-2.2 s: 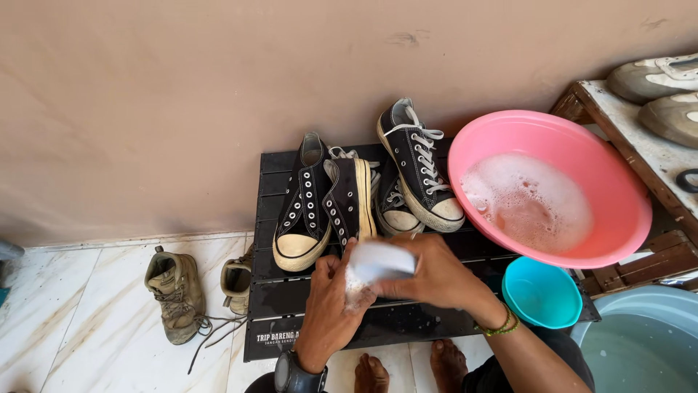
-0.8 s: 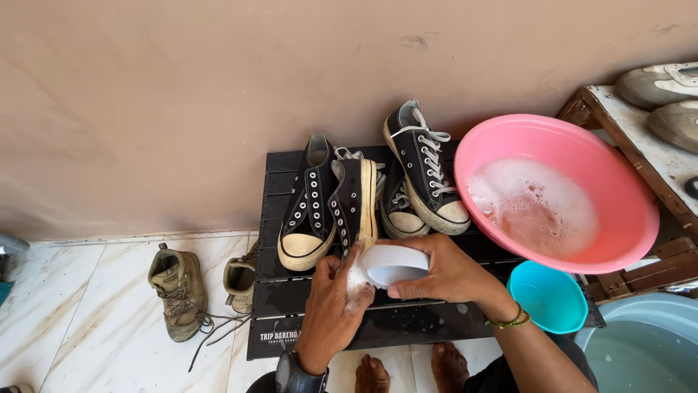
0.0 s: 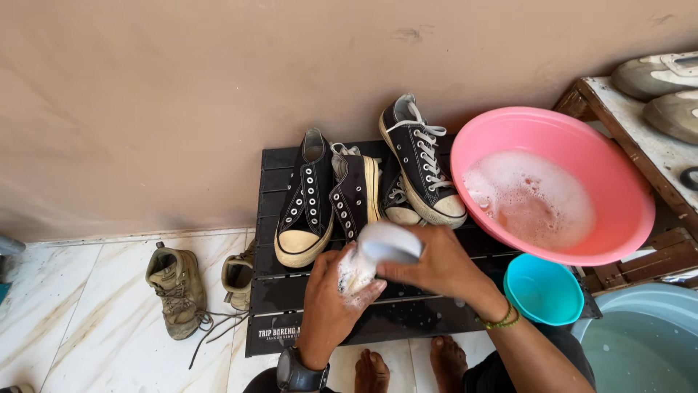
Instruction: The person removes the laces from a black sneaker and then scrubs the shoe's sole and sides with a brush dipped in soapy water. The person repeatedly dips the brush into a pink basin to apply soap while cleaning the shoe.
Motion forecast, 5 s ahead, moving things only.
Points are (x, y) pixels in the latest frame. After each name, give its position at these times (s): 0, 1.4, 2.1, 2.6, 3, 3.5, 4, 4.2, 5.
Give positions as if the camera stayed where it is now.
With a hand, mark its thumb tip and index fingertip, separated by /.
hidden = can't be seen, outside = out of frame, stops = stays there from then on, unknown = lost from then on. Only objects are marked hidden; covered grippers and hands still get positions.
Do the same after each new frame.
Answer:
white scrub brush with handle: (389, 243) (395, 239) (397, 233) (377, 297) (391, 280) (402, 259) (395, 266) (391, 265) (360, 269)
left hand: (380, 286)/(352, 243) (382, 284)/(351, 244) (374, 307)/(360, 245) (367, 303)/(357, 246) (378, 295)/(355, 245) (382, 288)/(356, 243) (373, 286)/(355, 240) (363, 291)/(357, 243) (364, 280)/(344, 241)
right hand: (377, 272)/(380, 230) (383, 265)/(388, 237) (385, 253)/(391, 232) (369, 321)/(365, 273) (384, 302)/(389, 250) (391, 283)/(397, 233) (375, 290)/(393, 239) (369, 285)/(390, 236) (385, 275)/(366, 232)

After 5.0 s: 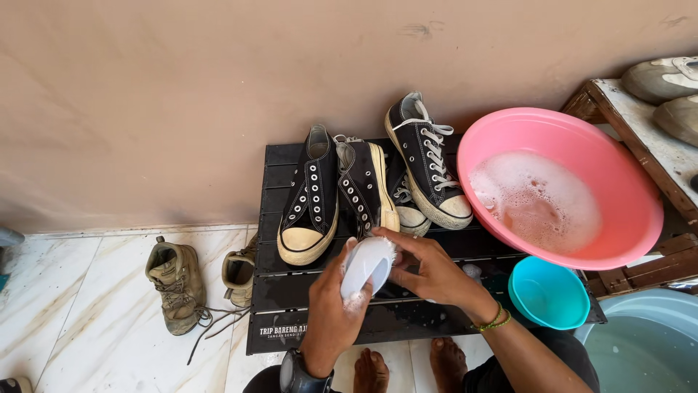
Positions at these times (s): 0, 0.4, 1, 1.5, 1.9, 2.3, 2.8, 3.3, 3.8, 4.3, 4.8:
white scrub brush with handle: (366, 267) (363, 282) (360, 277) (353, 274) (345, 276) (355, 282) (329, 272) (356, 253) (364, 252) (411, 228) (411, 231)
left hand: (370, 279)/(350, 239) (352, 294)/(349, 250) (385, 292)/(347, 290) (358, 296)/(340, 275) (364, 276)/(343, 278) (370, 294)/(348, 282) (346, 273)/(329, 273) (413, 321)/(379, 261) (378, 299)/(384, 272) (376, 292)/(371, 248) (388, 277)/(361, 243)
right hand: (390, 274)/(372, 230) (383, 261)/(374, 216) (397, 248)/(372, 226) (386, 247)/(369, 227) (385, 241)/(369, 222) (388, 240)/(372, 220) (384, 242)/(375, 226) (407, 268)/(376, 252) (376, 278)/(370, 251) (450, 219)/(415, 216) (405, 248)/(412, 211)

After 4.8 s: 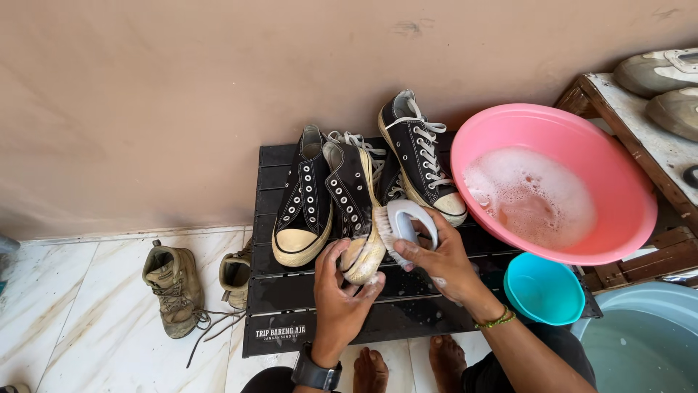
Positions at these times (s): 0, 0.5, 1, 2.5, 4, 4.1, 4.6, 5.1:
white scrub brush with handle: (404, 230) (412, 223) (407, 214) (395, 251) (392, 271) (401, 255) (400, 259) (397, 268)
left hand: (381, 277)/(353, 243) (371, 277)/(348, 237) (379, 278)/(353, 238) (379, 277)/(357, 236) (369, 282)/(370, 242) (371, 279)/(373, 241) (384, 276)/(376, 240) (369, 267)/(367, 235)
right hand: (397, 247)/(404, 210) (400, 243)/(405, 212) (396, 237)/(398, 211) (387, 281)/(381, 233) (400, 286)/(376, 261) (406, 264)/(386, 240) (402, 279)/(380, 250) (376, 282)/(366, 273)

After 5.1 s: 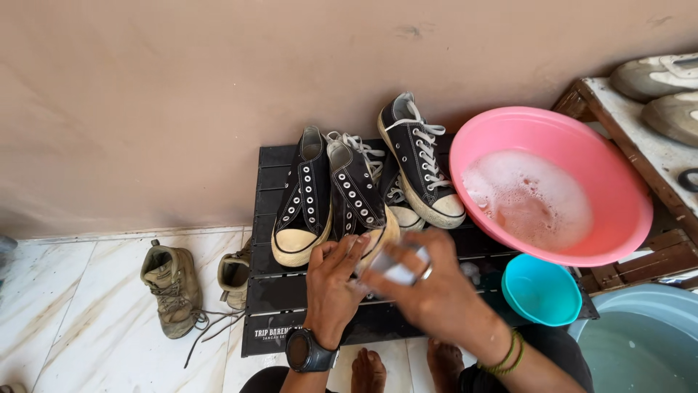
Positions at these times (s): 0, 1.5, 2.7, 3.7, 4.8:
white scrub brush with handle: (397, 267) (389, 261) (391, 263) (398, 245) (391, 263)
left hand: (369, 267)/(367, 235) (382, 291)/(361, 245) (378, 295)/(362, 244) (382, 290)/(365, 249) (370, 288)/(358, 248)
right hand: (377, 281)/(367, 272) (377, 293)/(373, 244) (383, 298)/(378, 251) (384, 275)/(385, 237) (380, 298)/(378, 259)

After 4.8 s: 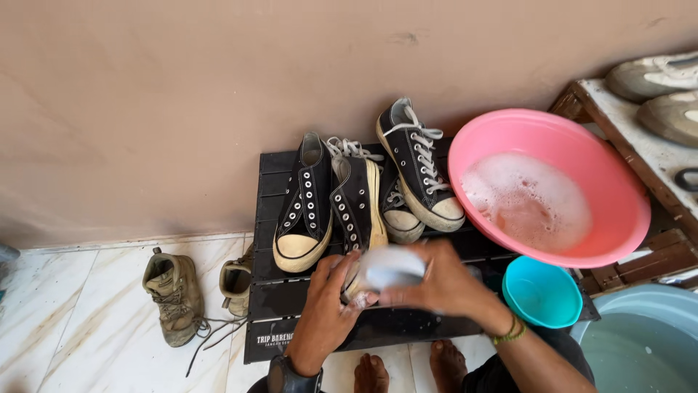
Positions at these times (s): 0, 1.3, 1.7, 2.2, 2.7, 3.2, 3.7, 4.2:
white scrub brush with handle: (392, 269) (381, 264) (374, 285) (390, 248) (385, 261) (376, 285) (395, 242) (391, 243)
left hand: (372, 293)/(359, 253) (372, 291)/(351, 251) (363, 299)/(351, 249) (361, 294)/(353, 252) (367, 298)/(352, 252) (358, 297)/(349, 250) (357, 289)/(344, 250) (344, 299)/(330, 267)
right hand: (381, 303)/(379, 264) (365, 289)/(378, 253) (363, 318)/(362, 271) (374, 275)/(385, 237) (371, 290)/(378, 252) (361, 317)/(365, 282) (377, 268)/(386, 237) (374, 267)/(382, 242)

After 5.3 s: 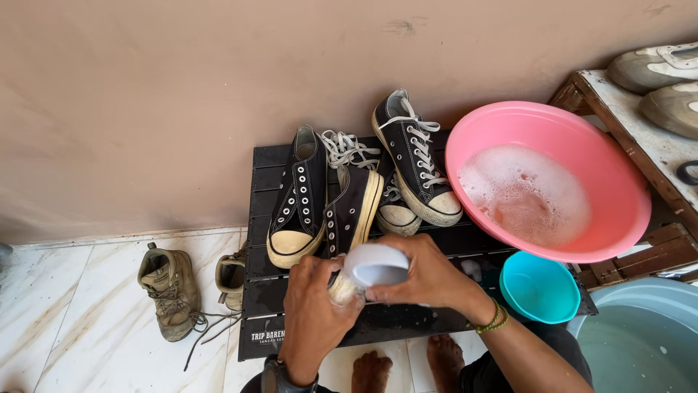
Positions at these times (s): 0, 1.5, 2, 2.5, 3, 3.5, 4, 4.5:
unlaced black canvas sneaker: (351, 227) (350, 233) (349, 234) (345, 239) (353, 230) (374, 223) stops
white scrub brush with handle: (376, 265) (386, 234) (385, 231) (379, 255) (403, 227) (415, 227) (393, 255) (407, 233)
left hand: (359, 296)/(341, 261) (354, 311)/(343, 266) (350, 308)/(341, 265) (352, 305)/(339, 257) (356, 309)/(345, 268) (353, 295)/(354, 254) (372, 281)/(353, 244) (371, 281)/(353, 243)
right hand: (365, 297)/(361, 255) (373, 261)/(372, 222) (372, 258)/(374, 219) (375, 286)/(362, 248) (397, 250)/(402, 209) (418, 247)/(422, 212) (383, 280)/(383, 234) (395, 254)/(411, 208)

